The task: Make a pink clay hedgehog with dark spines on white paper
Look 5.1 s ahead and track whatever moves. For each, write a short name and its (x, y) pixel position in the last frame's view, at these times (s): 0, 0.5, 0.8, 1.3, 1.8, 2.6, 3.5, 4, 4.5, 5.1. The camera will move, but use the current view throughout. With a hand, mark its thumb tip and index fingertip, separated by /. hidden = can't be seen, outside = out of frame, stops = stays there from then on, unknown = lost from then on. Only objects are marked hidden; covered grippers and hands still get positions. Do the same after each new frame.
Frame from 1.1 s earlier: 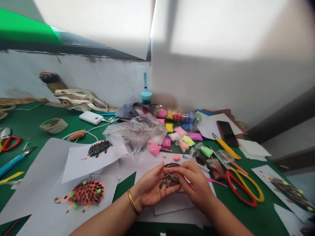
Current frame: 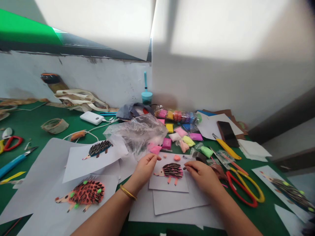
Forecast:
left hand: (158, 156)/(161, 160) (168, 177)/(162, 162) (166, 183)/(163, 165) (166, 183)/(163, 166) (166, 183)/(163, 165) (166, 182)/(163, 165) (161, 157)/(166, 158) (161, 157)/(178, 168) (163, 159)/(166, 161) (165, 181)/(162, 164)
right hand: (187, 167)/(184, 168) (189, 167)/(188, 171) (188, 168)/(187, 172) (186, 168)/(186, 172) (186, 169)/(182, 163) (185, 169)/(181, 169) (186, 167)/(184, 168) (177, 175)/(170, 171) (189, 167)/(189, 168) (187, 170)/(185, 171)

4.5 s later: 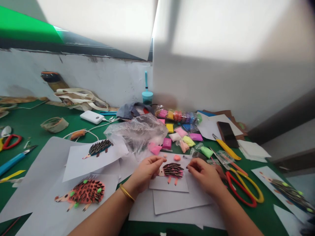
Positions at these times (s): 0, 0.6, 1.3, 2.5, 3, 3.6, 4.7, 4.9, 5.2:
left hand: (164, 159)/(166, 161) (165, 181)/(163, 164) (165, 180)/(163, 165) (157, 153)/(172, 159) (156, 153)/(173, 160) (158, 155)/(178, 163) (167, 185)/(164, 164) stops
right hand: (189, 166)/(189, 168) (188, 170)/(186, 171) (187, 171)/(186, 174) (180, 176)/(174, 168) (187, 170)/(184, 168) (173, 182)/(170, 175) (190, 172)/(186, 171) (191, 172)/(186, 171) (192, 172)/(189, 174)

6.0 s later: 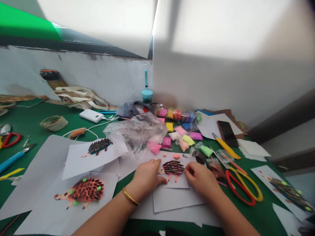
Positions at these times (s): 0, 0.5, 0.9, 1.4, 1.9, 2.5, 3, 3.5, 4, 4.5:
handful of sunflower seeds: hidden hidden hidden hidden hidden (164, 170) (167, 176) (172, 183) hidden hidden
single sunflower seed: hidden hidden hidden hidden hidden hidden hidden (178, 172) (185, 172) (182, 172)
left hand: (166, 181)/(161, 164) (166, 181)/(161, 164) (166, 182)/(161, 163) (166, 181)/(161, 163) (166, 182)/(162, 163) (151, 149)/(170, 159) (154, 153)/(178, 166) (164, 160)/(184, 176) (169, 178)/(164, 165) (166, 184)/(162, 165)
right hand: (188, 171)/(187, 174) (186, 170)/(187, 174) (187, 172)/(186, 173) (186, 169)/(182, 170) (184, 169)/(181, 170) (186, 168)/(181, 167) (177, 177)/(172, 172) (182, 174)/(179, 174) (188, 172)/(186, 173) (186, 174)/(183, 175)

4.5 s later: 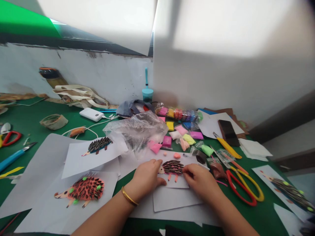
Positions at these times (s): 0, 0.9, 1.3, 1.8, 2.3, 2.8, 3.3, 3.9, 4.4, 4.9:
white card with pink clay hedgehog: (171, 170) (171, 170) (171, 170) (171, 170) (171, 170) (171, 170) (171, 171) (174, 173) (173, 176) (173, 176)
left hand: (166, 183)/(163, 164) (166, 183)/(162, 164) (165, 183)/(162, 164) (165, 183)/(163, 164) (165, 183)/(162, 164) (165, 182)/(163, 163) (166, 185)/(164, 164) (150, 150)/(152, 149) (130, 135)/(133, 136) (142, 133)/(143, 128)
right hand: (186, 173)/(183, 175) (189, 175)/(189, 173) (187, 172)/(183, 173) (186, 174)/(183, 175) (186, 173)/(183, 175) (190, 161)/(186, 157) (186, 161)/(182, 153) (190, 164)/(184, 162) (189, 164)/(183, 163) (195, 161)/(189, 158)

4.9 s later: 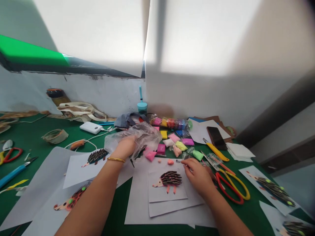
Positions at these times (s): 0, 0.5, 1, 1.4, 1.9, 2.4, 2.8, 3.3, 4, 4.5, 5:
magenta clay packet: (161, 149) (161, 149) (161, 149) (160, 153) (174, 147) (168, 166) (168, 165) (170, 166) (170, 167) (166, 168) (168, 172)
left hand: (138, 142)/(139, 138) (140, 149)/(140, 154) (146, 153)/(148, 143) (146, 154)/(149, 145) (153, 156)/(155, 157) (162, 166)/(165, 167) (164, 167)/(160, 169) (163, 164)/(159, 168) (163, 166)/(162, 169) (166, 174)/(168, 167) (165, 170)/(164, 168)
right hand: (186, 165)/(180, 163) (193, 159)/(188, 157) (176, 157)/(170, 154) (165, 153)/(158, 149) (175, 151)/(172, 142) (170, 169)/(166, 159) (170, 169)/(166, 159) (170, 170)/(167, 164) (170, 170)/(167, 167) (170, 172)/(166, 171) (167, 175)/(165, 171)

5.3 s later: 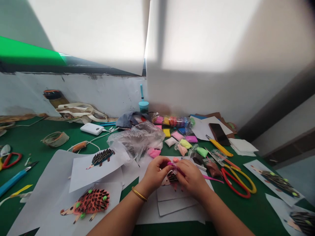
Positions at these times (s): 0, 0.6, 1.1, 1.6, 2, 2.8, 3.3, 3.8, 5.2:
magenta clay packet: (176, 168) (181, 171) (180, 172) (182, 170) (181, 170) (176, 171) (181, 166) (177, 168) (185, 170)
small piece of magenta clay: (169, 163) (166, 162) (162, 154) (165, 160) (168, 162) (164, 163) (162, 163) hidden hidden
left hand: (172, 166)/(172, 163) (168, 164)/(168, 161) (160, 157)/(159, 152) (165, 159)/(166, 153) (170, 163)/(169, 162) (171, 169)/(173, 171) (170, 163)/(169, 159) (172, 168)/(174, 168) (172, 167)/(173, 168)
right hand: (177, 171)/(173, 170) (175, 171)/(175, 173) (175, 171)/(176, 175) (175, 169)/(174, 170) (173, 171)/(173, 168) (170, 173)/(168, 170) (178, 166)/(174, 161) (172, 171)/(170, 162) (179, 171)/(178, 172)

